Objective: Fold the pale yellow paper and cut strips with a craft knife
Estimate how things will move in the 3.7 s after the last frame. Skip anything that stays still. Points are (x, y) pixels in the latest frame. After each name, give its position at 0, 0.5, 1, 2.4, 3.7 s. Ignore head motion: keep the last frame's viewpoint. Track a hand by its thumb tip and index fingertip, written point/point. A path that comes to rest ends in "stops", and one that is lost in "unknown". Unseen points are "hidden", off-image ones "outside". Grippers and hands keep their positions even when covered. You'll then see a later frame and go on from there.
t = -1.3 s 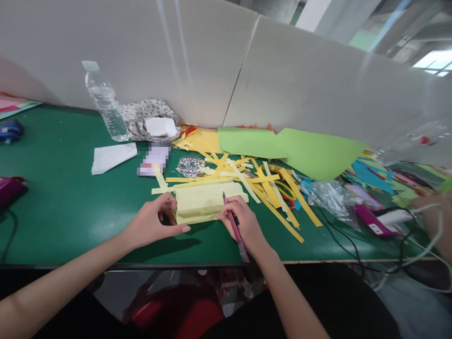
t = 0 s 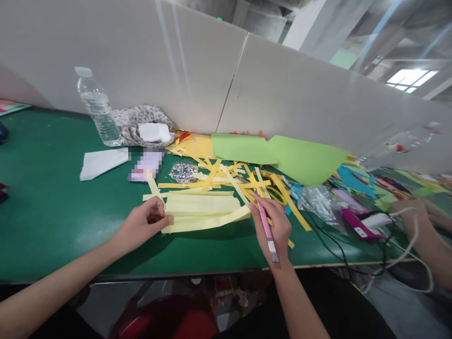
pale yellow paper sheet: (203, 214) (198, 209) (201, 204) (208, 210) (209, 212)
pink craft knife: (267, 229) (251, 227) (224, 225) (211, 229) (235, 225)
left hand: (173, 217)/(160, 215) (167, 220)/(155, 213) (169, 220)/(162, 212) (167, 225)/(163, 223) (170, 225)/(160, 225)
right hand: (254, 206)/(251, 195) (223, 216)/(224, 221) (198, 220)/(200, 225) (192, 229)/(192, 229) (218, 224)/(219, 225)

